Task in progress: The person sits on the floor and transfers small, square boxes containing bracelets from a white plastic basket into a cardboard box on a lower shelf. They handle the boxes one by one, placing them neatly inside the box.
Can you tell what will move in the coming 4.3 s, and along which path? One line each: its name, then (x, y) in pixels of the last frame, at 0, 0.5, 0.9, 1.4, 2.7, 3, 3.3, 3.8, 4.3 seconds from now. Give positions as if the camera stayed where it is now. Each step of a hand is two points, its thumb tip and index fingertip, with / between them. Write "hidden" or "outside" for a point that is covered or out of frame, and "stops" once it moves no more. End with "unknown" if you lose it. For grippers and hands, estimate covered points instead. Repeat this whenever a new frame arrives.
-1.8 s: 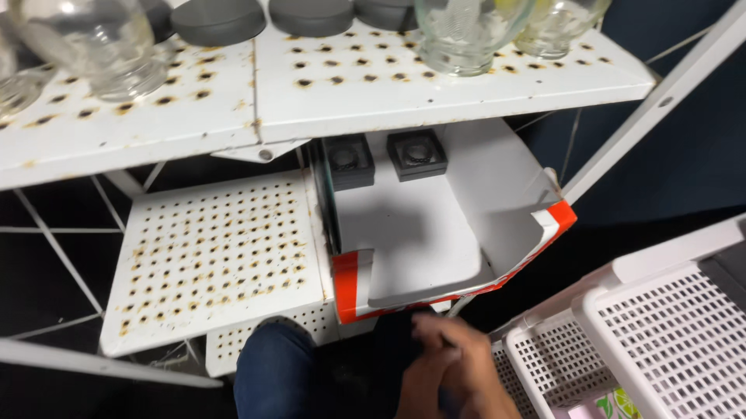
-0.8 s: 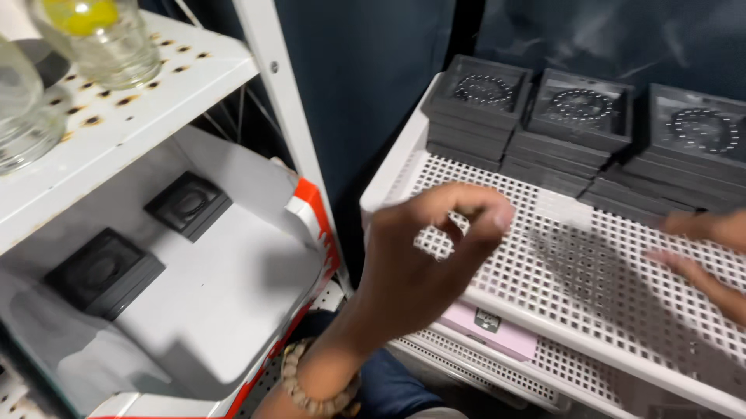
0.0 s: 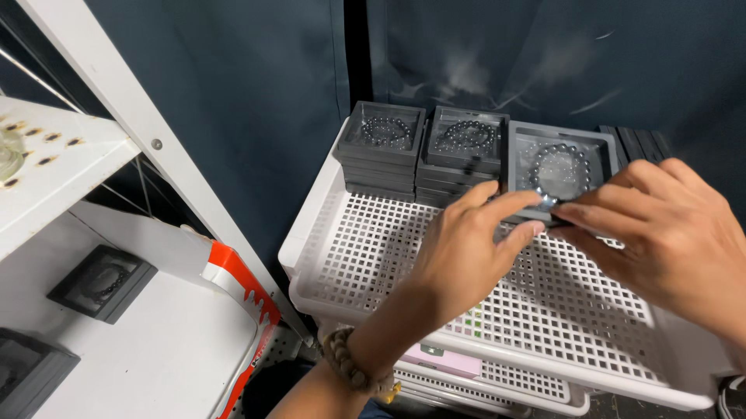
square gray bracelet display box: (562, 171) (508, 194) (460, 253) (266, 363) (60, 289) (60, 286) (57, 283) (61, 275) (84, 274)
left hand: (536, 233)/(538, 198) (489, 274)/(488, 254) (447, 331)/(438, 317) outside/(254, 403) (45, 309)/(18, 326) (57, 300)/(24, 327) (58, 299)/(29, 324) (61, 288)/(32, 316) (127, 327)/(91, 329)
right hand: (557, 239)/(563, 215) (592, 280)/(628, 184) (545, 326)/(547, 254) (358, 375)/(356, 329) (74, 278)/(103, 258) (81, 289)/(109, 259) (76, 295)/(108, 255) (93, 299)/(100, 271) (141, 337)/(132, 337)

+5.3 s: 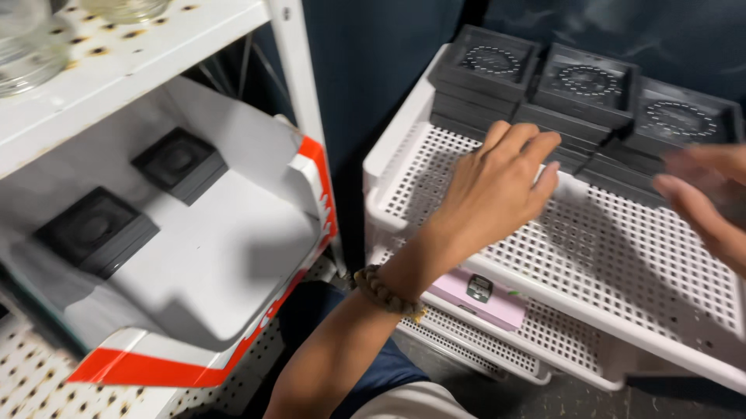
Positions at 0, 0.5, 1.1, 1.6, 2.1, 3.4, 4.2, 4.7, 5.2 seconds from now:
square gray bracelet display box: (587, 81) (591, 101) (589, 129) (573, 141) (350, 254) (227, 204) (234, 197) stops
left hand: (554, 174)/(555, 150) (562, 155)/(544, 105) (540, 178)/(542, 161) (496, 200)/(522, 193) (336, 322)/(324, 312) (232, 209)/(234, 226) (280, 250)/(265, 264) unknown
right hand: (661, 191)/(679, 163) (599, 172)/(618, 146) (599, 214)/(614, 195) (599, 239)/(608, 206) (397, 313)/(394, 299) (256, 237)/(254, 213) (275, 264)/(269, 240) (510, 362)/(484, 321) (646, 236)/(649, 171)

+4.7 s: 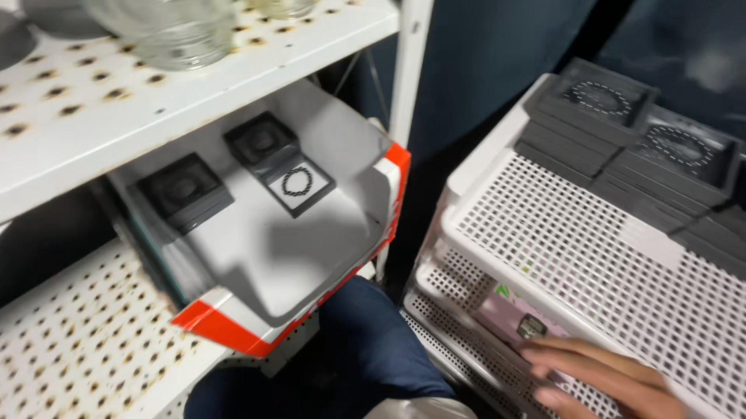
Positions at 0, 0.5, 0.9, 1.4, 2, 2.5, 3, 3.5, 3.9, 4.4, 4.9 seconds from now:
square gray bracelet display box: (599, 97) (599, 97) (599, 97) (605, 128) (616, 129) (387, 195) (276, 207) (280, 187) (282, 193) (281, 189) (287, 196)
right hand: (547, 412)/(525, 362) (725, 313)/(739, 243) (616, 212)/(638, 141) (627, 197)/(623, 177) (610, 213)/(643, 183) (470, 231)/(465, 223) (310, 199)/(313, 201) (311, 183)/(309, 184) (307, 189)/(311, 190) (304, 189)/(311, 196) (365, 223)/(374, 213)

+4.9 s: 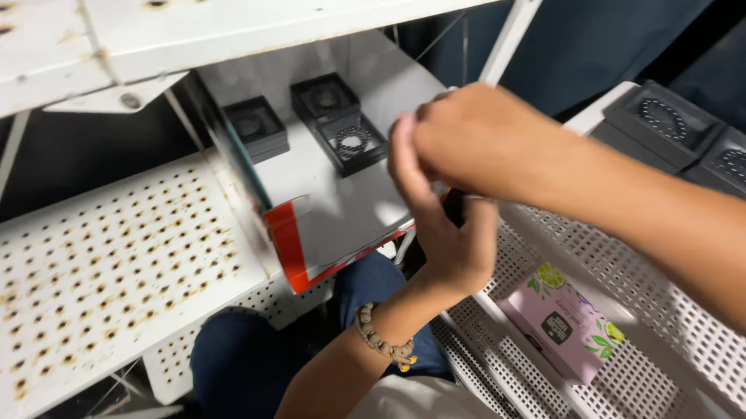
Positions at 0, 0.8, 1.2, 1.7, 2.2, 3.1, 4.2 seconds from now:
square gray bracelet display box: outside outside outside outside (409, 161) (270, 183) (272, 181)
left hand: (475, 205)/(405, 128) outside outside outside (443, 267)/(421, 225) (343, 214)/(314, 190) (395, 195)/(406, 199)
right hand: (436, 164)/(446, 157) outside outside outside (474, 195)/(499, 218) (301, 202)/(301, 200) (432, 216)/(460, 213)

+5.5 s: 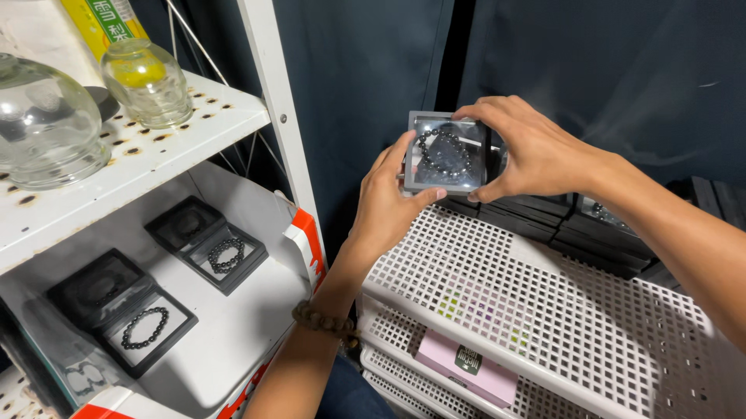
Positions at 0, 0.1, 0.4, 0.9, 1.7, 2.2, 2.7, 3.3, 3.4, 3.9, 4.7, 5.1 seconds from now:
square gray bracelet display box: (446, 152) (442, 153) (395, 166) (213, 264) (135, 325) stops
square gray bracelet display box: (480, 200) (480, 200) (480, 200) (480, 200) (480, 200) (480, 200) (480, 200) (480, 200) (480, 200) (533, 181) (400, 222) (156, 289)
left hand: (443, 198)/(411, 139) (441, 201)/(406, 140) (394, 227)/(342, 170) (236, 314)/(224, 308) (198, 340)/(190, 340) (211, 313)/(187, 317) (238, 322)/(178, 314) (484, 218)/(481, 194) (517, 217)/(516, 186) (506, 213)/(512, 202) (403, 266)/(378, 215) (200, 332)/(146, 338)
right hand: (472, 210)/(457, 119) (473, 211)/(453, 121) (443, 224)/(390, 119) (268, 277)/(158, 271) (196, 337)/(115, 323) (177, 351)/(121, 339) (203, 304)/(178, 309) (519, 212)/(501, 145) (579, 224)/(567, 144) (562, 253)/(555, 166) (462, 289)/(433, 167) (238, 281)/(110, 256)

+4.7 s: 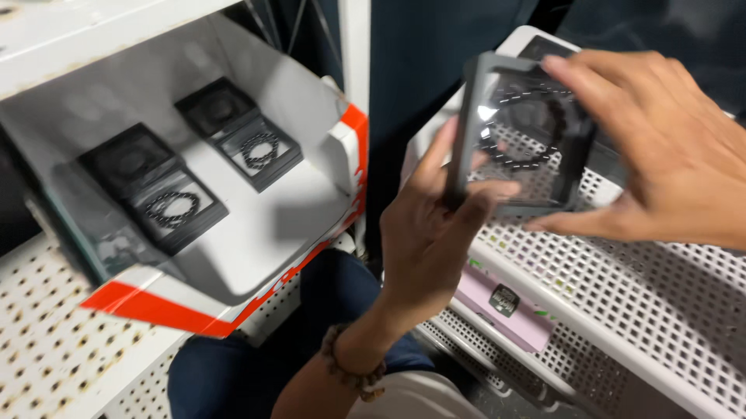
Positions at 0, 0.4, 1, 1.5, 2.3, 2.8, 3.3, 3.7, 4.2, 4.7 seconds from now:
square gray bracelet display box: (523, 134) (177, 173) (203, 146) (224, 155) (227, 151) (230, 150) (246, 145) stops
left hand: (492, 201)/(453, 127) (221, 231)/(165, 226) (188, 165)/(168, 169) (213, 172)/(198, 179) (212, 177)/(198, 175) (215, 175)/(209, 179) (263, 193)/(242, 181) (507, 345)/(511, 303) (712, 268)/outside (655, 219)/(685, 215)
right hand: (537, 240)/(556, 65) (266, 181)/(115, 124) (231, 172)/(228, 125) (247, 176)/(256, 146) (237, 177)/(277, 149) (238, 180)/(276, 154) (306, 218)/(319, 181) (501, 364)/(510, 309) outside (738, 286)/outside

